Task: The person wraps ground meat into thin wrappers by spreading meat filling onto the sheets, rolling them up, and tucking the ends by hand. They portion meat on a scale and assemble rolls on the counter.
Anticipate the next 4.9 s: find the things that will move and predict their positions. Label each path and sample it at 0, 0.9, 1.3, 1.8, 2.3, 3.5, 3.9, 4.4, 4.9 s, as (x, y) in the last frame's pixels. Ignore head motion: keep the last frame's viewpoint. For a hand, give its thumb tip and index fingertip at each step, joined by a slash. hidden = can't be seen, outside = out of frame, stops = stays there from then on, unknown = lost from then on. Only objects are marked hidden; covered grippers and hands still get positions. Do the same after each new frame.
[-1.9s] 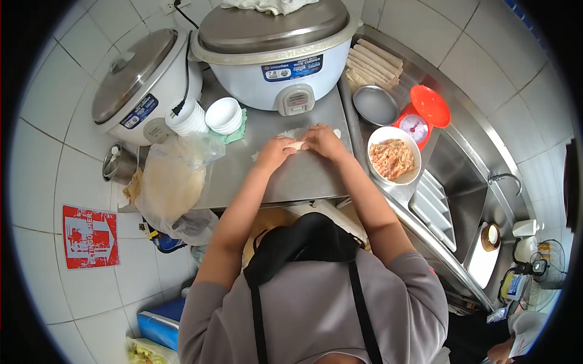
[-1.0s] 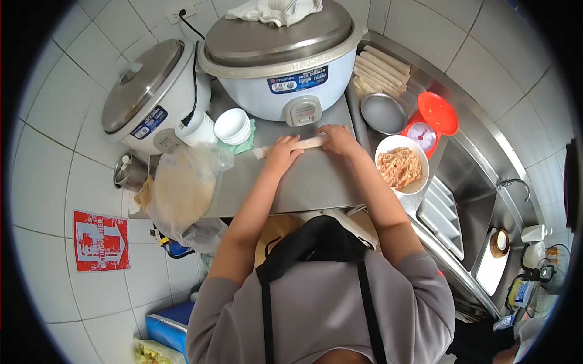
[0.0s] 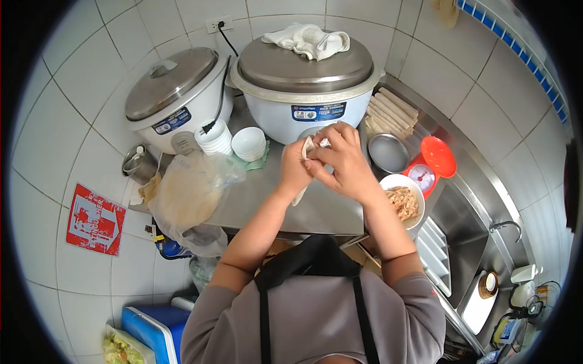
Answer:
rolled spring roll: (304, 168) (281, 180) (269, 173) (302, 162) (298, 164) (304, 200) (299, 205) (293, 196) (315, 189)
left hand: (324, 155)/(321, 152) (310, 161)/(306, 150) (264, 126)/(263, 146) (275, 148)/(304, 166) (311, 151)/(312, 157) (330, 192)/(328, 184) (330, 187)/(325, 184) (304, 154)/(300, 157) (309, 141)/(304, 165)
right hand: (313, 164)/(310, 150) (288, 152)/(277, 142) (287, 131)/(283, 125) (335, 145)/(323, 134) (329, 159)/(323, 139) (327, 183)/(309, 182) (314, 178)/(309, 174) (291, 177)/(296, 161) (317, 196)/(317, 179)

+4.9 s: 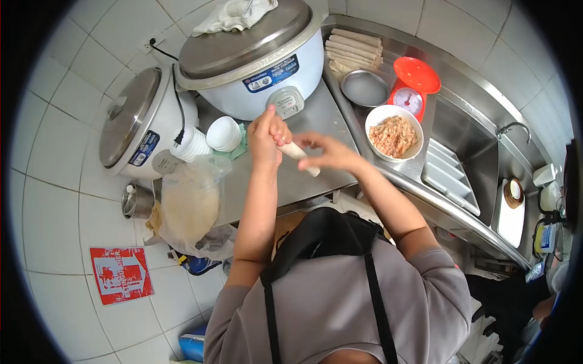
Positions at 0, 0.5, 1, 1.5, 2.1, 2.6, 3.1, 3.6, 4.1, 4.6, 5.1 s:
rolled spring roll: (293, 151) (303, 155) (315, 152) (315, 152) (315, 152) (310, 154) (305, 159) (313, 158) (313, 159) (312, 162) (322, 165)
left hand: (266, 106)/(270, 132) (287, 152)/(281, 143) (298, 162)/(294, 151) (296, 160)/(290, 150) (299, 164)/(292, 152) (301, 165)/(296, 155) (299, 168)/(288, 156) (301, 171)/(282, 148) (294, 172)/(271, 150) (302, 175)/(291, 155) (319, 172)/(324, 156)
right hand: (301, 157)/(295, 140) (318, 156)/(316, 149) (360, 96)/(381, 85) (352, 94)/(368, 89) (367, 104)/(354, 111) (328, 148)/(325, 141) (323, 158)/(324, 152) (304, 171)/(309, 160) (284, 180)/(288, 168) (328, 160)/(334, 140) (334, 185)/(332, 166)

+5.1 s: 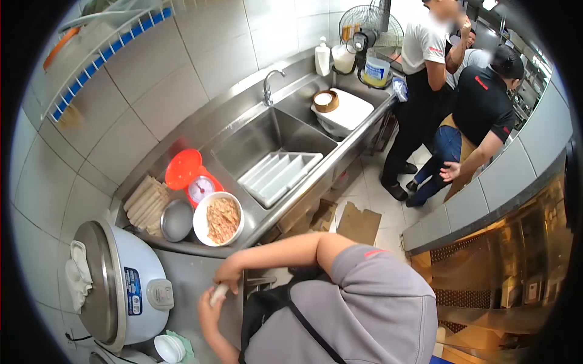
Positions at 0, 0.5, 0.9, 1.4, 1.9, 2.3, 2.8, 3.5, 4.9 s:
rolled spring roll: (219, 294) (212, 264) (165, 195) (131, 197) (130, 196) (135, 204) stops
left hand: (222, 300)/(211, 290) (209, 270)/(197, 255) (219, 287)/(204, 292) (224, 292)/(210, 301) (223, 291)/(209, 297) (211, 308)/(201, 314) outside outside outside
right hand: (238, 292)/(223, 286) (230, 268)/(216, 263) (178, 197)/(173, 195) (134, 196)/(130, 196) (134, 202)/(131, 203) (125, 173)/(121, 169) outside outside outside

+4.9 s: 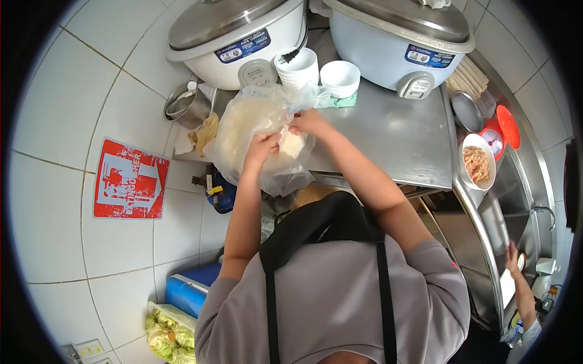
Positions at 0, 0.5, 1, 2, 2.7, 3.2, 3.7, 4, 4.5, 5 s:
thin round wrapper sheet: (291, 146) (295, 140) (286, 137) (378, 121) (393, 139) stops
left hand: (279, 134)/(282, 137) (278, 125)/(277, 128) (250, 128)/(258, 125) (357, 68)/(355, 59) (371, 150)/(374, 143) (382, 142)/(392, 122) (384, 157)/(380, 139) stops
right hand: (288, 123)/(290, 124) (293, 120)/(292, 120) (304, 128)/(296, 119) (416, 122)/(416, 115) (416, 145)/(421, 141) (476, 153)/(478, 147) (469, 154)/(471, 156) (465, 156)/(465, 159) (470, 181)/(470, 180) (478, 170)/(474, 167)

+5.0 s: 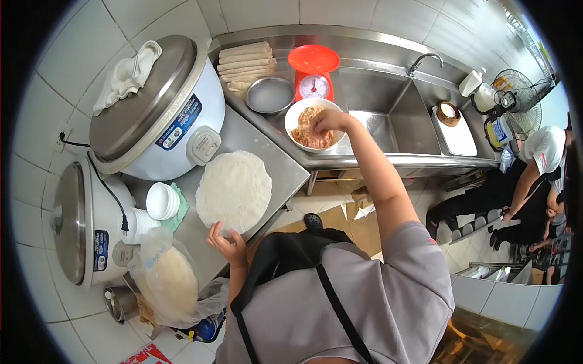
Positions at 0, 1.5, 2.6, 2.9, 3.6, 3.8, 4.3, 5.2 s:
portion of ground meat: (316, 135) (308, 129) (313, 62) stops
left hand: (230, 231)/(219, 223) (222, 225)/(208, 223) (215, 227)/(202, 228) (216, 227)/(203, 228) (217, 225)/(206, 225) (217, 226)/(206, 225) (217, 227)/(206, 226) (213, 232)/(203, 230)
right hand: (316, 132)/(311, 133) (298, 128)/(292, 127) (318, 38)/(313, 34) (339, 77)/(337, 77) (323, 110)/(318, 107) (322, 109)/(318, 106) (327, 50)/(324, 48) (314, 118)/(311, 112)

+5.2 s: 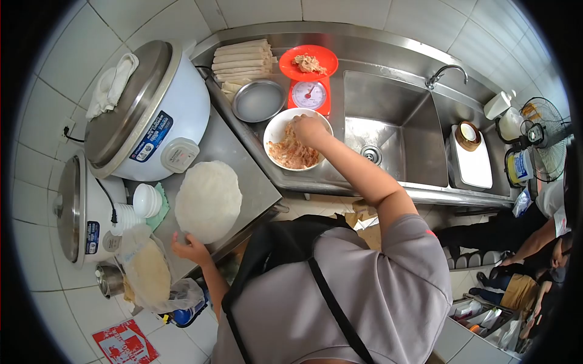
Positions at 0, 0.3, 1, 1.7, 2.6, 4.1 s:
right hand: (300, 131)/(298, 124) (297, 132)/(293, 127) (309, 137)/(306, 131) (305, 56)/(304, 55) (304, 47)/(298, 45) (317, 80)/(298, 67)

